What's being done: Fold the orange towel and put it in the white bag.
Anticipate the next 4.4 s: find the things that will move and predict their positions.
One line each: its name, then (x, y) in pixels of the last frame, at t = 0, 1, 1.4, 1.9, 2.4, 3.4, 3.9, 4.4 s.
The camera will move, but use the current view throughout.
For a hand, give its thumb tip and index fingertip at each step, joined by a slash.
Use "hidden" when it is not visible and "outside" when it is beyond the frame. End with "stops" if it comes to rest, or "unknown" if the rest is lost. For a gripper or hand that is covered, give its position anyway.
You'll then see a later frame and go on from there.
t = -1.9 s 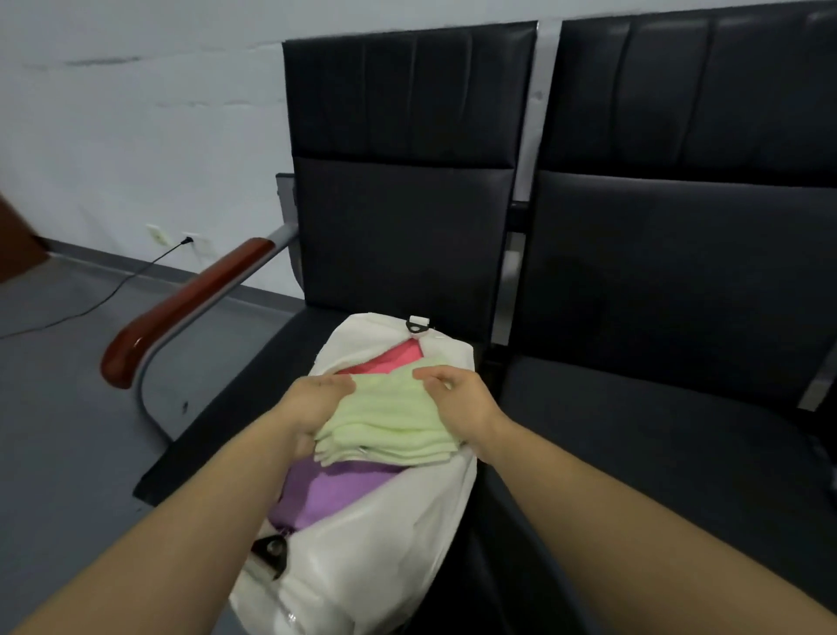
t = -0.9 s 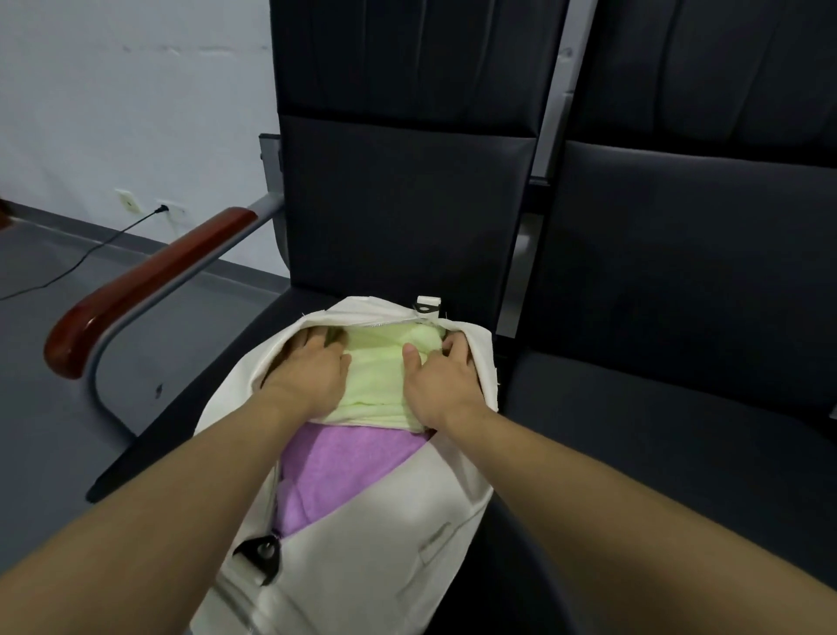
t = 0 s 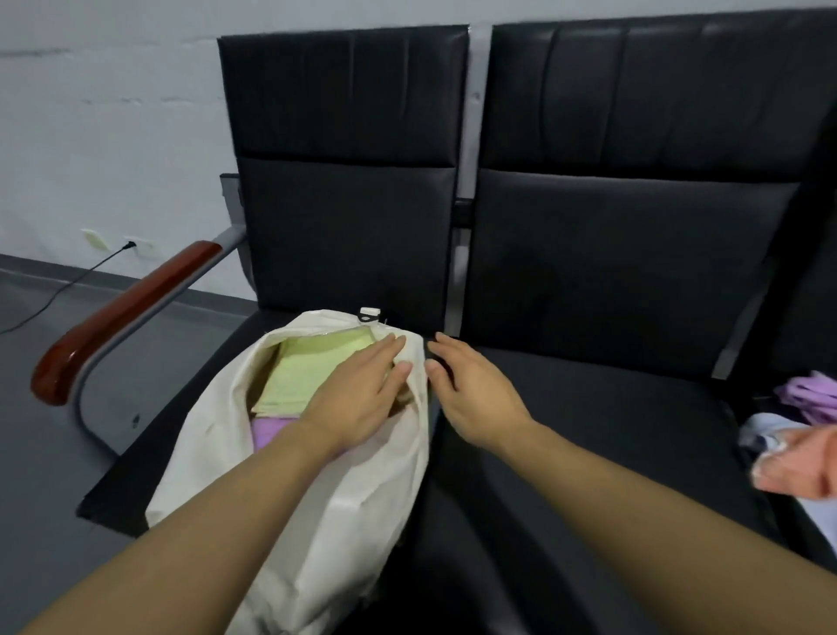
orange leaf-patterned towel: (800, 463) outside outside outside outside (650, 543) (636, 505) (639, 509)
left hand: (405, 362)/(402, 335) outside outside outside outside/(769, 207) (537, 486)/(486, 488) (528, 434)/(512, 412) (525, 517)/(494, 500)
right hand: (429, 361)/(428, 340) outside outside outside outside (738, 538)/(746, 548) (696, 482)/(711, 462) (734, 584)/(743, 595)

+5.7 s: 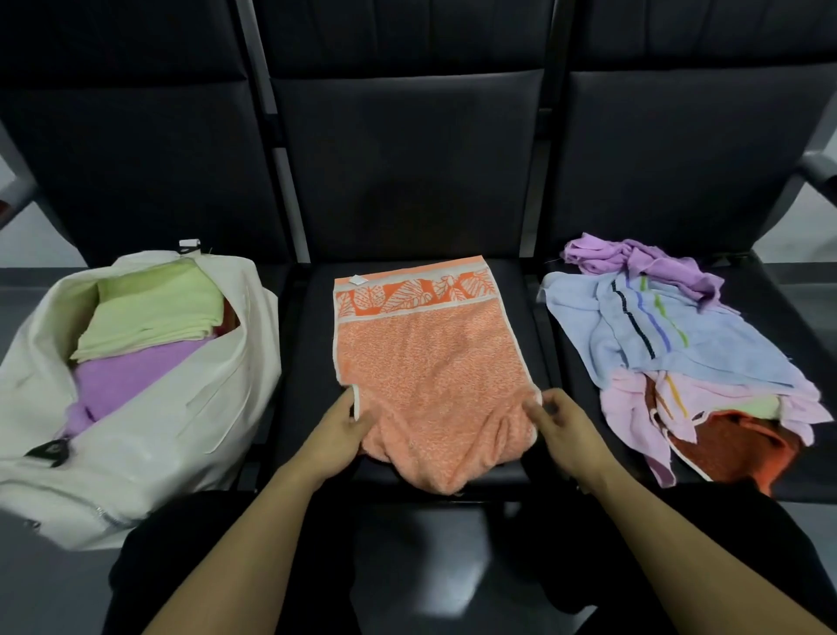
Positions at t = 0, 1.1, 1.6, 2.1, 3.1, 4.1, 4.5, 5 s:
orange leaf-patterned towel: (432, 371) (427, 413) (426, 405) (428, 382) (422, 383) (425, 391) (426, 405) (426, 403)
left hand: (382, 405)/(384, 386) (350, 501)/(328, 513) (395, 435)/(375, 398) (408, 348)/(390, 321) (358, 453)/(327, 430) (353, 496)/(343, 502) (351, 486)/(336, 522) (344, 513)/(343, 536)
right hand: (525, 401)/(530, 412) (528, 504)/(543, 504) (527, 457)/(520, 442) (455, 354)/(466, 324) (501, 441)/(514, 429) (522, 500)/(529, 509) (517, 490)/(516, 530) (521, 517)/(528, 542)

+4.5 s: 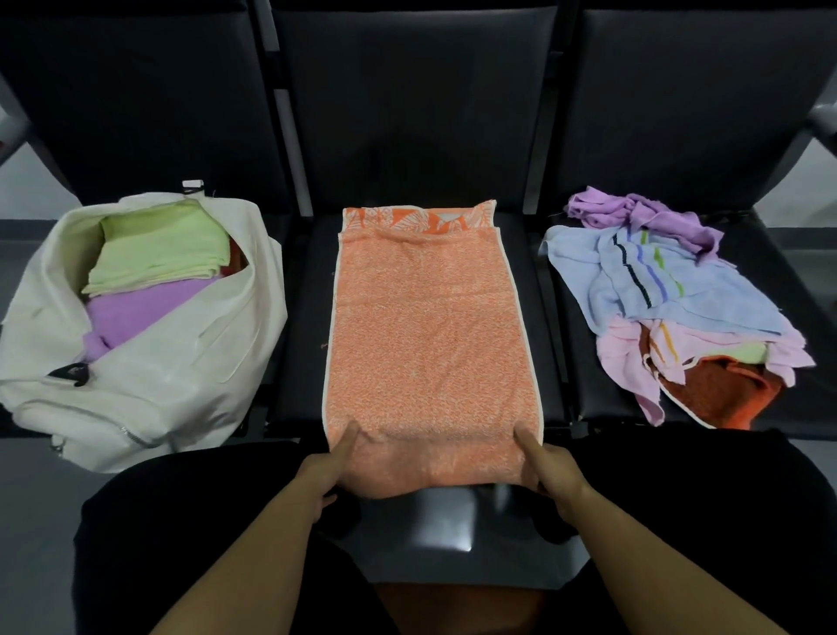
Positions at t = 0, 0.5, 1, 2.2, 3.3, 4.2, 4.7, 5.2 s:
orange leaf-patterned towel: (429, 347) (430, 343) (431, 347) (430, 329) (429, 296) (428, 293) (427, 287) (417, 278)
left hand: (358, 418)/(343, 455) (351, 441)/(351, 462) (337, 449)/(328, 448) (332, 396)/(338, 415) (319, 220)/(328, 236) (350, 260)/(331, 269) (351, 263)/(350, 283) (299, 222)/(302, 224)
right hand: (514, 422)/(512, 461) (517, 448)/(523, 469) (502, 462)/(509, 462) (549, 397)/(541, 408) (525, 205)/(523, 237) (502, 249)/(514, 261) (495, 272)/(512, 297) (519, 242)/(525, 245)

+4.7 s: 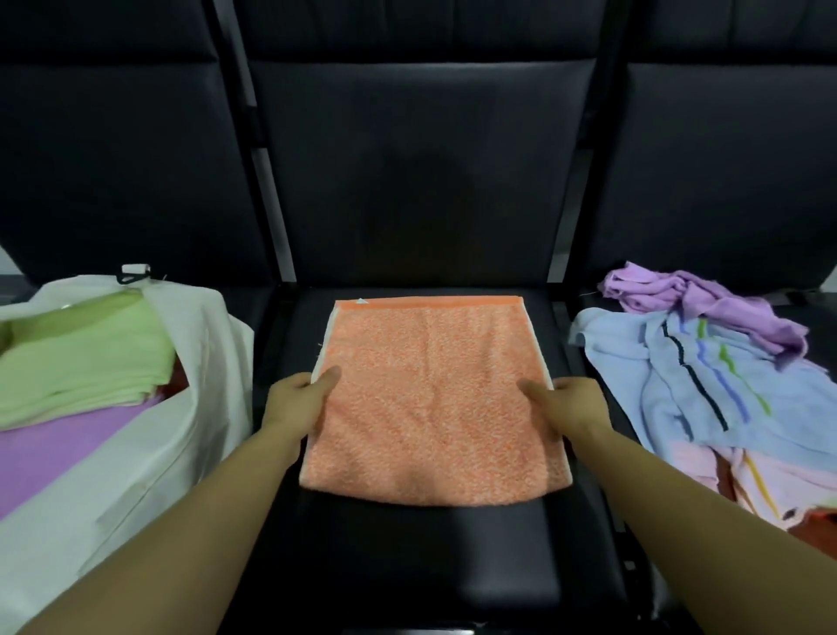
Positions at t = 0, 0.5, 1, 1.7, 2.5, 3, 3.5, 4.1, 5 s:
orange leaf-patterned towel: (434, 399) (424, 455) (439, 503) (466, 476) (467, 457) (476, 486) (462, 517) (456, 500) (300, 496)
left hand: (337, 369)/(335, 393) (246, 365)/(254, 361) (357, 481)/(360, 476) (403, 459)/(380, 443) (432, 599)/(446, 553) (462, 597)/(438, 564) (438, 495)/(442, 482) (407, 430)/(352, 427) (281, 445)/(345, 471)
right hand: (522, 380)/(545, 413) (576, 392)/(583, 391) (530, 463)/(535, 458) (535, 466)/(539, 498) (484, 589)/(481, 566) (500, 549)/(498, 547) (511, 510)/(503, 497) (515, 437)/(534, 456) (299, 397)/(322, 395)

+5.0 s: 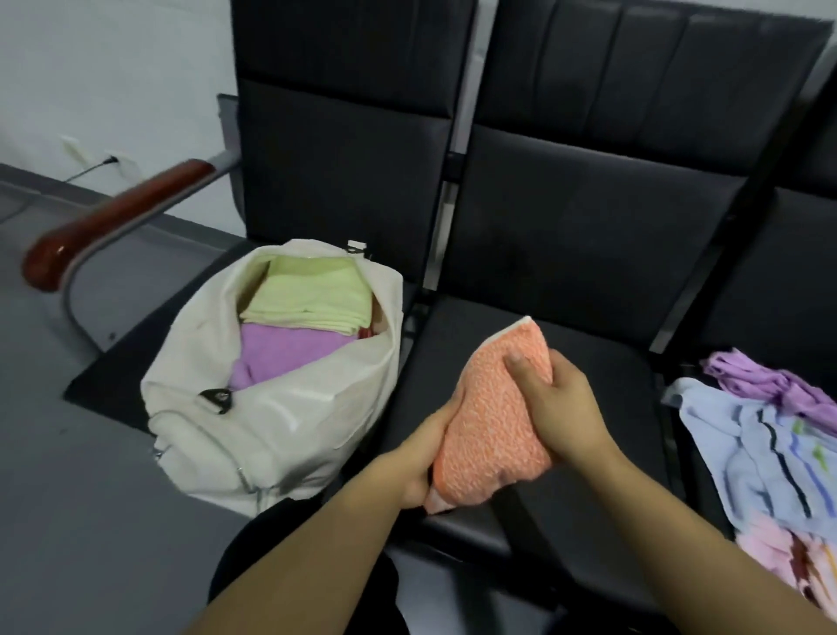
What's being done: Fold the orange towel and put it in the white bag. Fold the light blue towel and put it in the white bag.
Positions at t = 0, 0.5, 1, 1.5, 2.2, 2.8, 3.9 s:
orange leaf-patterned towel: (490, 416) (340, 296) (297, 338) (285, 352) (279, 340) (278, 349) (275, 351)
left hand: (471, 384)/(491, 425) (292, 267)/(293, 271) (254, 309)/(251, 320) (248, 337)/(213, 331) (332, 336)/(323, 383) (214, 325)/(216, 375) (436, 316)/(437, 305)
right hand: (511, 351)/(512, 359) (374, 256)/(380, 265) (318, 313)/(345, 325) (306, 314)/(332, 366) (323, 289)/(320, 353) (199, 380)/(203, 393) (481, 352)/(475, 346)

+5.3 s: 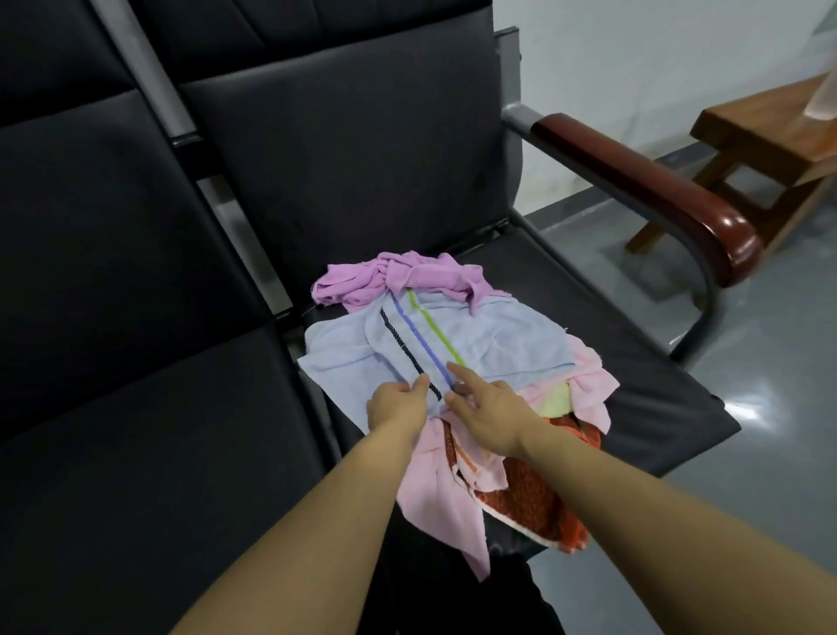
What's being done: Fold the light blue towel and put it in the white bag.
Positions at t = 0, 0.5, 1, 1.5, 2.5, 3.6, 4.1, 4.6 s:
light blue striped towel: (438, 347) (360, 407) hidden hidden hidden hidden hidden hidden
left hand: (421, 372)/(423, 400) (335, 292)/(341, 308) outside unknown
right hand: (447, 393)/(449, 362) (371, 273)/(358, 268) outside/(7, 452) unknown

